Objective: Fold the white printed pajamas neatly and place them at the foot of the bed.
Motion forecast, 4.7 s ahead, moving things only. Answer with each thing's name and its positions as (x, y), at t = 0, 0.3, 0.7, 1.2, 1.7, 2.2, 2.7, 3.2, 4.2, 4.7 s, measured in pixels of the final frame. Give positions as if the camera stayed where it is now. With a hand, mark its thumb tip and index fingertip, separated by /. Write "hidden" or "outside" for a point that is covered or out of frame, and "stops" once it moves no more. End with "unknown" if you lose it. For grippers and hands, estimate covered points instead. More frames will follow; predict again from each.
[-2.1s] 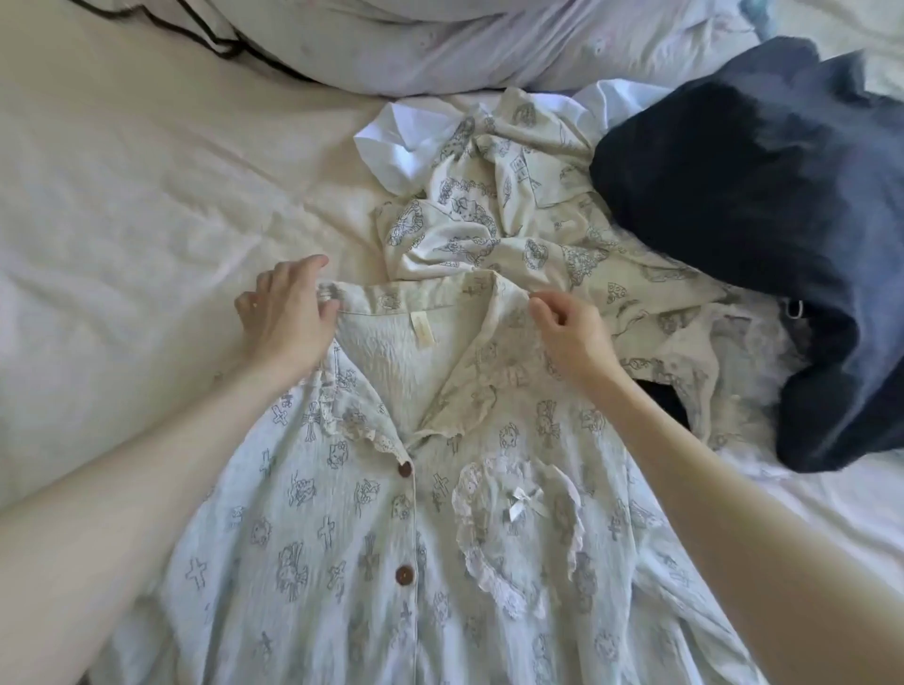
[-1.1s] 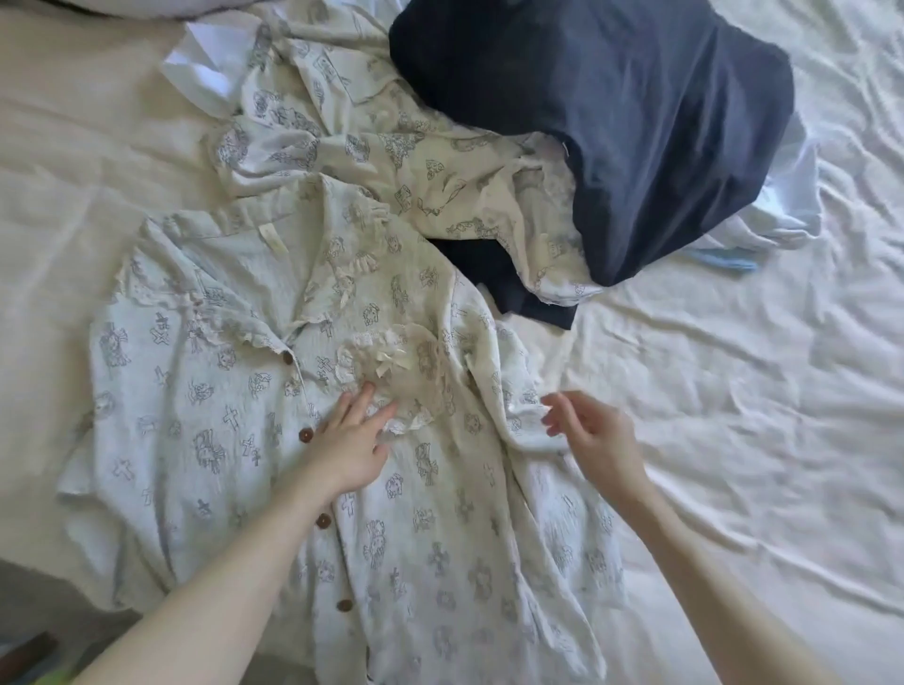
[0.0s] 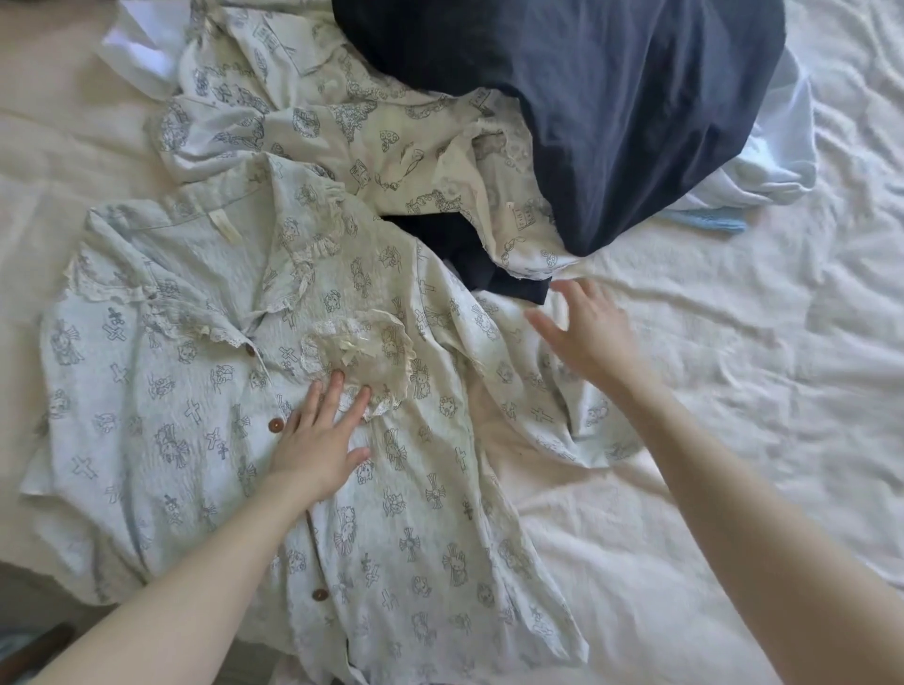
white printed pajama top with brown buttons: (304, 431) (301, 426) (299, 426) (300, 426) (281, 430) (275, 438) (288, 428) (303, 419) (238, 462) (251, 460)
left hand: (371, 446)/(353, 381) (370, 446)/(358, 380) (364, 444)/(360, 381) (363, 438)/(364, 382) (303, 429)/(317, 431) (179, 497)/(187, 508) (363, 247)/(333, 227) (375, 212)/(363, 190) (155, 523)/(158, 522) (173, 518)/(174, 519)
right hand: (530, 309)/(549, 291) (510, 280)/(515, 288) (597, 218)/(604, 212) (632, 351)/(627, 363) (393, 466)/(385, 464) (453, 362)/(428, 383) (457, 330)/(436, 354) (452, 353)/(444, 354) (247, 571)/(208, 575) (197, 593)/(160, 582)

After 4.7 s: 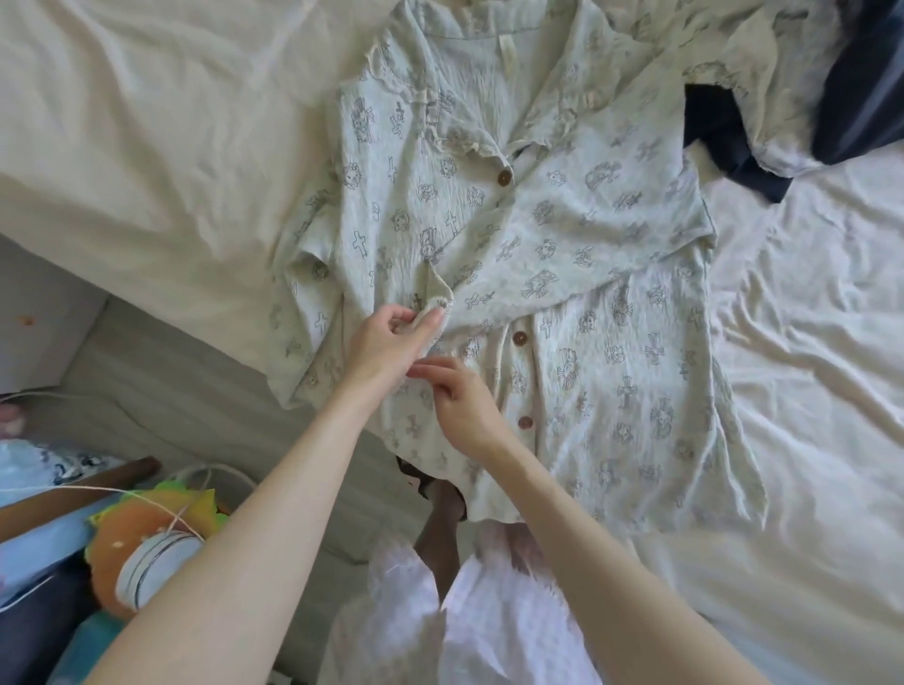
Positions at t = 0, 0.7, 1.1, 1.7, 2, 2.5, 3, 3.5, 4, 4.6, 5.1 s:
white printed pajama top with brown buttons: (523, 268) (517, 258) (515, 262) (516, 272) (517, 271) (535, 286) (561, 294) (555, 298) (543, 293) (542, 287) (514, 273)
left hand: (442, 305)/(422, 315) (412, 292)/(392, 312) (368, 327)/(379, 330) (374, 424)/(379, 405) (404, 430)/(401, 434) (367, 464)/(368, 480) (384, 478)/(372, 489) (399, 523)/(390, 547) (403, 560)/(392, 552) (333, 445)/(325, 424) (301, 266)/(294, 266)
right hand: (444, 382)/(404, 368) (471, 312)/(466, 317) (483, 344)/(491, 353) (584, 407)/(580, 399) (719, 434)/(724, 429) (770, 449)/(773, 463) (800, 453)/(801, 462) (831, 482)/(808, 479) (812, 483)/(804, 493) (575, 372)/(588, 328) (411, 327)/(414, 279)

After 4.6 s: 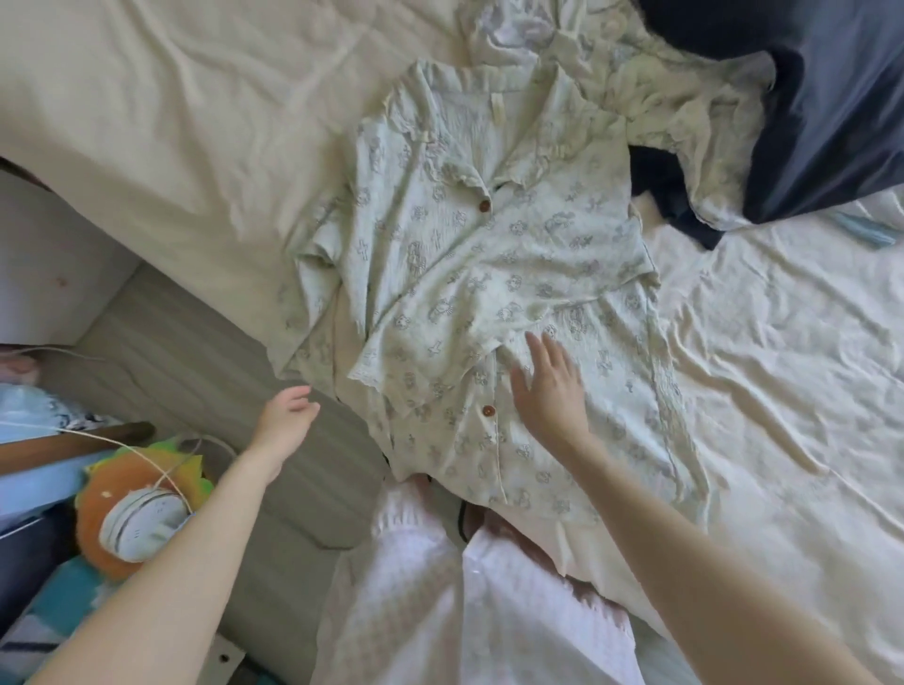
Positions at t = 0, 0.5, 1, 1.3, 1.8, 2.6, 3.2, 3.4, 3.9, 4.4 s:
white printed pajama top with brown buttons: (497, 290) (479, 278) (466, 257) (469, 261) (482, 256) (492, 260) (507, 290) (515, 290) (508, 286) (496, 262)
left hand: (312, 402)/(309, 387) (308, 253)/(303, 253) (218, 197)/(211, 202) (212, 272)/(200, 286) (439, 279)/(447, 267) (491, 266)/(490, 268) (523, 400)/(553, 398) (505, 400)/(526, 393) (448, 354)/(456, 348) (381, 249)/(384, 268)
right hand: (515, 360)/(533, 329) (391, 313)/(399, 274) (400, 313)/(407, 280) (400, 312)/(407, 283) (497, 295)/(495, 289) (585, 267)/(539, 276) (574, 349)/(568, 356) (607, 376)/(604, 367) (631, 356)/(659, 338) (394, 157)/(417, 140)

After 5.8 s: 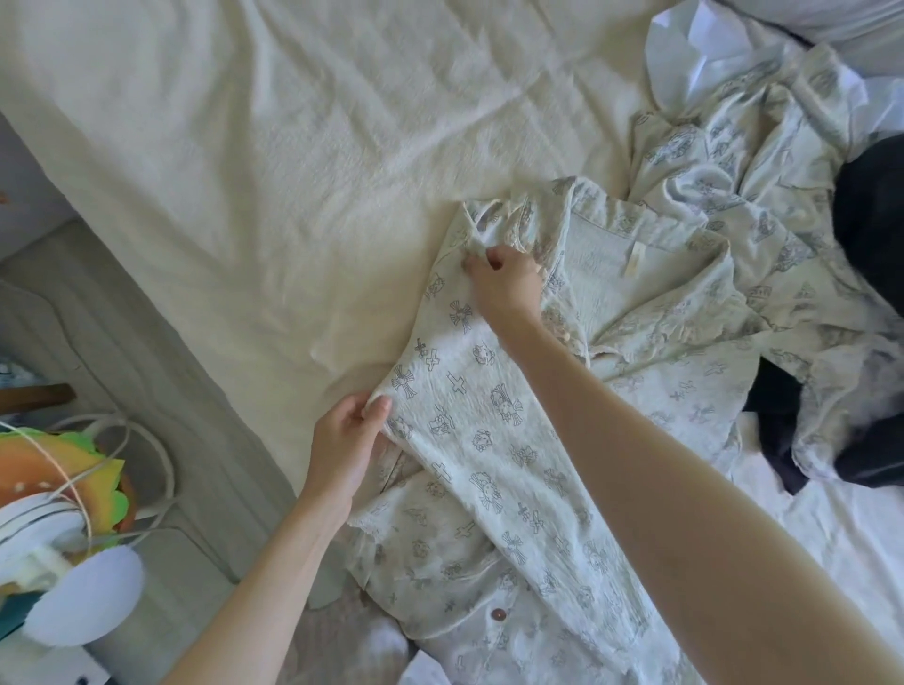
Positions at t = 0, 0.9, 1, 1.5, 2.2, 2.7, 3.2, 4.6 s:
white printed pajama top with brown buttons: (558, 445) (549, 473) (546, 475) (548, 466) (547, 477) (550, 494) (559, 511) (566, 512)
left hand: (385, 394)/(388, 412) (360, 455)/(366, 470) (351, 459)/(359, 472) (351, 551)/(350, 577) (379, 584)/(377, 595) (331, 609)/(323, 618) (329, 633)/(343, 637) outside
right hand: (469, 252)/(473, 269) (454, 520)/(457, 476) (469, 544)/(471, 506) (552, 678)/(546, 661) (670, 659)/(665, 655) (671, 684)/outside outside outside

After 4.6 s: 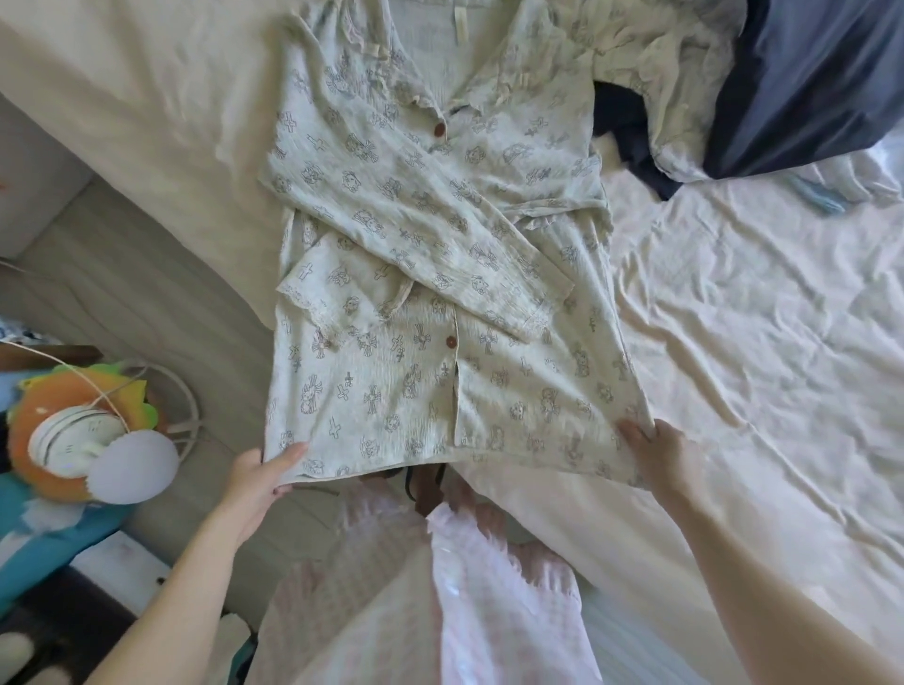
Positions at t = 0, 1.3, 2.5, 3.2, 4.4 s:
white printed pajama top with brown buttons: (445, 226) (450, 246) (444, 223) (448, 238) (451, 94)
left hand: (304, 447)/(297, 447) (422, 423)/(426, 409) (341, 374)/(324, 380) (263, 435)/(274, 435) (266, 28)/(263, 34)
right hand: (628, 424)/(648, 456) (490, 449)/(465, 411) (604, 382)/(613, 400) (637, 443)/(648, 456) (635, 77)/(619, 84)

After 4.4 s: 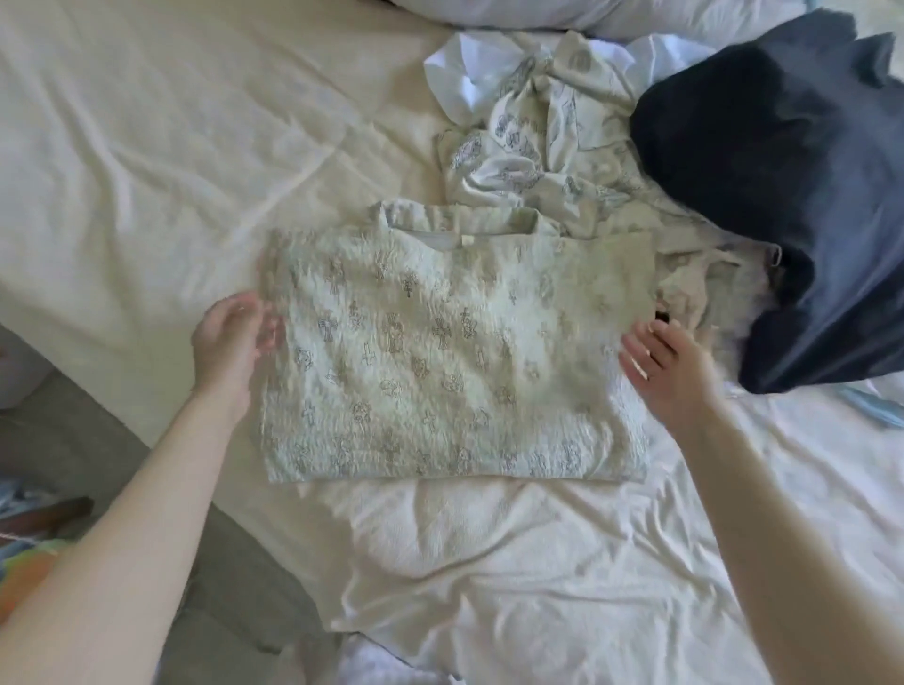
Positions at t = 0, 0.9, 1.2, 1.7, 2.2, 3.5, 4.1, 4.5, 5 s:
white printed pajama top with brown buttons: (459, 350) (460, 355) (459, 355) (555, 336) (570, 351) (572, 472) (547, 394) (537, 406) (537, 404)
left hand: (261, 302)/(259, 298) (281, 442)/(271, 443) (282, 432)/(265, 457) (655, 438)/(636, 404) (493, 467)/(519, 408) (481, 530)/(498, 511) (496, 346)/(473, 305) (497, 369)/(479, 327) (474, 379)/(438, 352)
right hand: (661, 326)/(643, 325) (628, 445)/(634, 447) (476, 467)/(476, 420) (718, 419)/(640, 401) (646, 430)/(643, 433) (669, 539)/(670, 555) (572, 383)/(579, 349) (556, 400)/(569, 362) (612, 395)/(634, 379)

